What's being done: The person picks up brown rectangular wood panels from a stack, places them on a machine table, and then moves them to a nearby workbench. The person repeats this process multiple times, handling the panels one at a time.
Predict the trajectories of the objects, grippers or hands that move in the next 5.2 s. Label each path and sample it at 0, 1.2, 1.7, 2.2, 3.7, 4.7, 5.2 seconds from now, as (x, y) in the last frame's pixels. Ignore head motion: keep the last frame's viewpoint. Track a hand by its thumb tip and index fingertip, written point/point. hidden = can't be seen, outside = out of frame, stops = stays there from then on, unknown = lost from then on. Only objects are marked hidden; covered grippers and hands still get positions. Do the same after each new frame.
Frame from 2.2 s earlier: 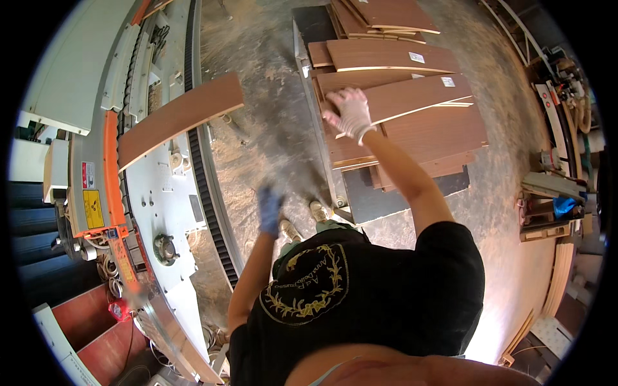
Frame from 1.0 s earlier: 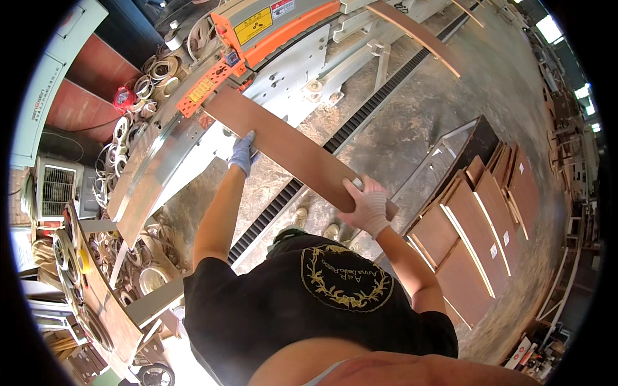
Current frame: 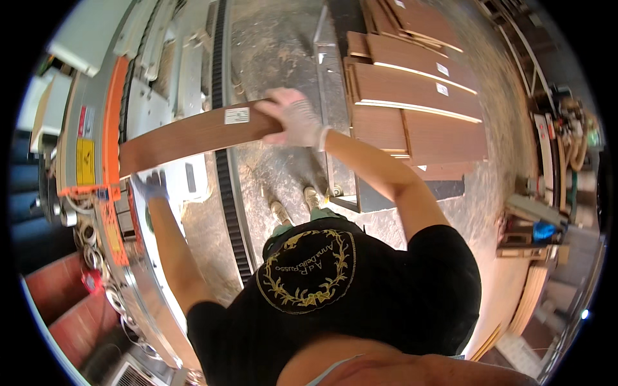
narrow brown wood panel: (201, 135) (197, 30) stops
long brown wood panel: (415, 92) (348, 129) (212, 219) (189, 214) outside stops
long brown wood panel: hidden (408, 88) (408, 88) (408, 88) (283, 171) (193, 181) (232, 43)
left hand: (134, 175)/(140, 170) (265, 163)/(263, 160) (164, 232)/(162, 231) (151, 224)/(154, 220) (203, 211)/(205, 200) (141, 205)/(149, 190) (160, 200)/(160, 193)
right hand: (270, 139)/(262, 104) (426, 128)/(420, 123) (316, 177)/(306, 177) (275, 209)/(269, 209) (386, 139)/(370, 135) (280, 185)/(270, 187) (366, 67)/(356, 71)

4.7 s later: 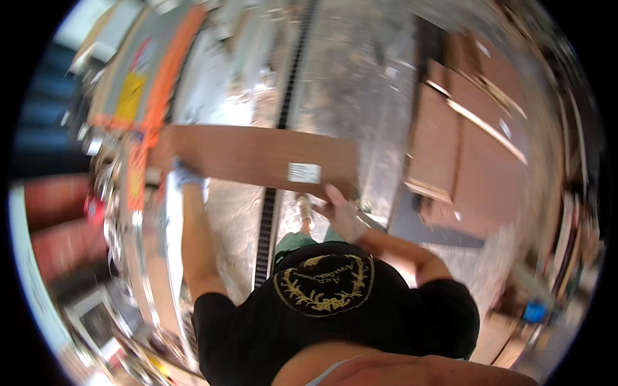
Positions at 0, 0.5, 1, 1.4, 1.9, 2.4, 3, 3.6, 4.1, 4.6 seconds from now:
long brown wood panel: (256, 157) outside stops
long brown wood panel: (488, 114) (488, 114) (486, 152) (378, 187) (235, 205) (225, 177) (272, 15) stops
long brown wood panel: hidden (489, 116) (489, 116) (489, 116) (489, 116) (489, 116) (497, 117) (436, 180) (270, 216) (225, 194)
left hand: (172, 158)/(185, 145) (197, 160)/(198, 152) (326, 176)/(319, 164) (261, 193)/(263, 178) (191, 185)/(190, 180) (175, 170)/(180, 162) (198, 166)/(194, 160) (341, 185)/(338, 171) (169, 247)/(175, 220) (183, 186)/(184, 180)
right hand: (329, 188)/(316, 186) (439, 101)/(428, 100) (429, 167)/(424, 168) (443, 181)/(432, 170) (321, 212)/(314, 199) (298, 190)/(295, 186) (447, 99)/(436, 97) (403, 191)/(394, 176) (373, 201)/(362, 195) (331, 203)/(319, 199)

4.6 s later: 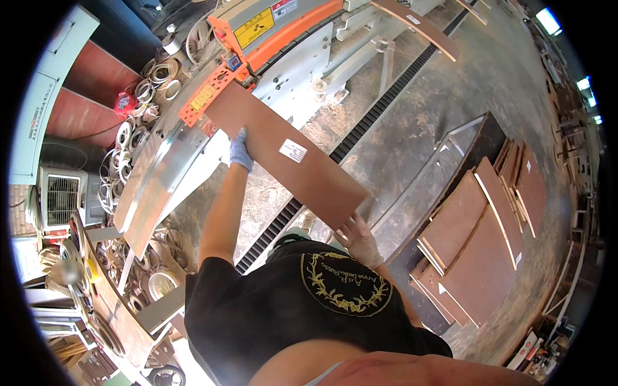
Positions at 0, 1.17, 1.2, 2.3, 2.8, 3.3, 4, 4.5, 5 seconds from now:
long brown wood panel: (287, 154) (454, 3) stops
narrow brown wood panel: (500, 207) (495, 203) (495, 203) (302, 167) (293, 155) (328, 130) (439, 13) stops
square brown wood panel: (485, 262) (485, 262) (485, 262) (485, 262) (485, 262) (485, 262) (487, 259) (443, 271) (293, 260)
left hand: (245, 129)/(246, 126) (285, 124)/(282, 117) (288, 127)/(285, 119) (237, 134)/(237, 132) (233, 117)/(238, 116) (259, 82)/(269, 85) (376, 206)/(379, 202) (356, 238)/(355, 232) (207, 241)/(211, 235)
right hand: (360, 217)/(349, 210) (484, 180)/(475, 179) (486, 180)/(477, 178) (382, 220)/(375, 213) (349, 207)/(341, 203) (371, 171)/(361, 164) (434, 268)/(430, 266) (437, 310)/(430, 308) (372, 262)/(367, 257)

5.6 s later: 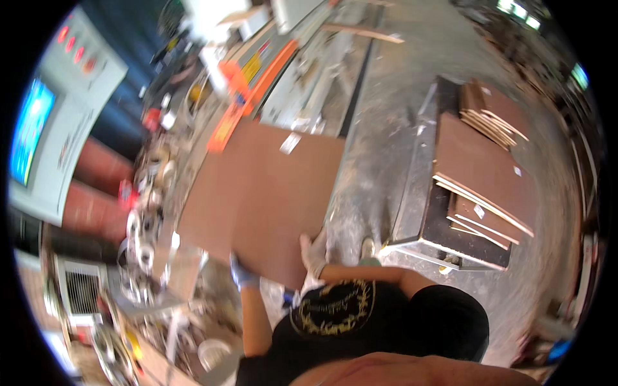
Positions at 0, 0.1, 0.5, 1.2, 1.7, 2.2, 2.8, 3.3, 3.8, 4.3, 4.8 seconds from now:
square brown wood panel: (263, 198) (259, 198) (275, 169) outside stops
large brown wood panel: (485, 169) (485, 169) (485, 169) (493, 177) (492, 184) (454, 197) (340, 193) (312, 183) (339, 149) (375, 37) (375, 37)
large brown wood panel: hidden hidden hidden hidden (484, 172) (484, 172) (484, 172) (484, 172) (484, 172) (497, 172) (489, 197)
left hand: (232, 251)/(243, 241) (228, 251)/(240, 241) (234, 222)/(244, 216) (303, 207)/(284, 202) (396, 213)/(391, 204) (391, 215)/(384, 214) (264, 216)/(260, 214) (242, 189)/(242, 193) (252, 153)/(256, 153) (335, 222)/(327, 210) (412, 229)/(409, 226)
right hand: (305, 235)/(321, 223) (301, 235)/(319, 224) (310, 205)/(328, 200) (443, 177)/(433, 183) (436, 197)/(428, 199) (494, 233)/(485, 228) (435, 237)/(426, 233) (392, 236)/(383, 235) (395, 204)/(386, 202) (444, 181)/(438, 181) (441, 235)/(431, 236)

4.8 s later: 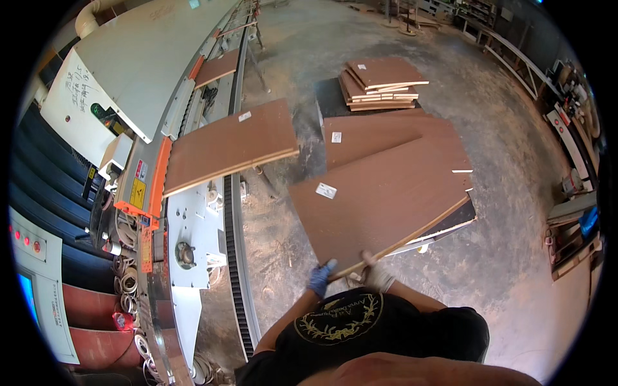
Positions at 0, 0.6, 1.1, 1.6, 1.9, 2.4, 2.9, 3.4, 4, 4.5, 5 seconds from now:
large brown wood panel: (379, 201) (239, 278) (194, 286) (204, 259) (231, 229) (218, 64) stops
large brown wood panel: (377, 135) (377, 135) (377, 135) (377, 135) (377, 135) (404, 144) (382, 199) (267, 266) (200, 285) (192, 274) (244, 210)
left hand: (335, 259)/(335, 255) (188, 324)/(192, 318) (192, 299)/(196, 294) (185, 286)/(191, 277) (181, 258)/(188, 252) (251, 288)/(238, 282) (313, 266)/(308, 259) (193, 316)/(198, 307) (192, 295)/(194, 294) (188, 290)/(192, 287) (183, 242)/(187, 246)
right hand: (370, 248)/(364, 251) (364, 258)/(355, 255) (287, 293)/(283, 296) (283, 278)/(277, 280) (284, 242)/(280, 247) (360, 169)/(356, 172) (360, 252)/(354, 249) (372, 261)/(363, 258) (317, 280)/(310, 279) (308, 275)/(301, 275) (308, 248)/(302, 249)

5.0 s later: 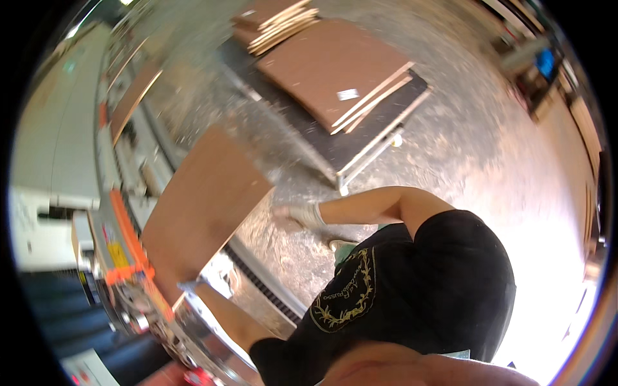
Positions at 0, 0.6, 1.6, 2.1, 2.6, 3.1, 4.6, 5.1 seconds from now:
large brown wood panel: (201, 210) (133, 206) (133, 206) (133, 206) (133, 206) hidden hidden hidden
left hand: (175, 278)/(183, 278) (380, 71)/(361, 66) (357, 51)/(352, 53) outside/(291, 2) (257, 8)/(256, 13) outside (174, 4)/(174, 6) (170, 4)/(170, 6)
right hand: (279, 206)/(276, 210) (472, 116)/(466, 117) outside/(394, 0) outside/(356, 2) outside outside outside outside

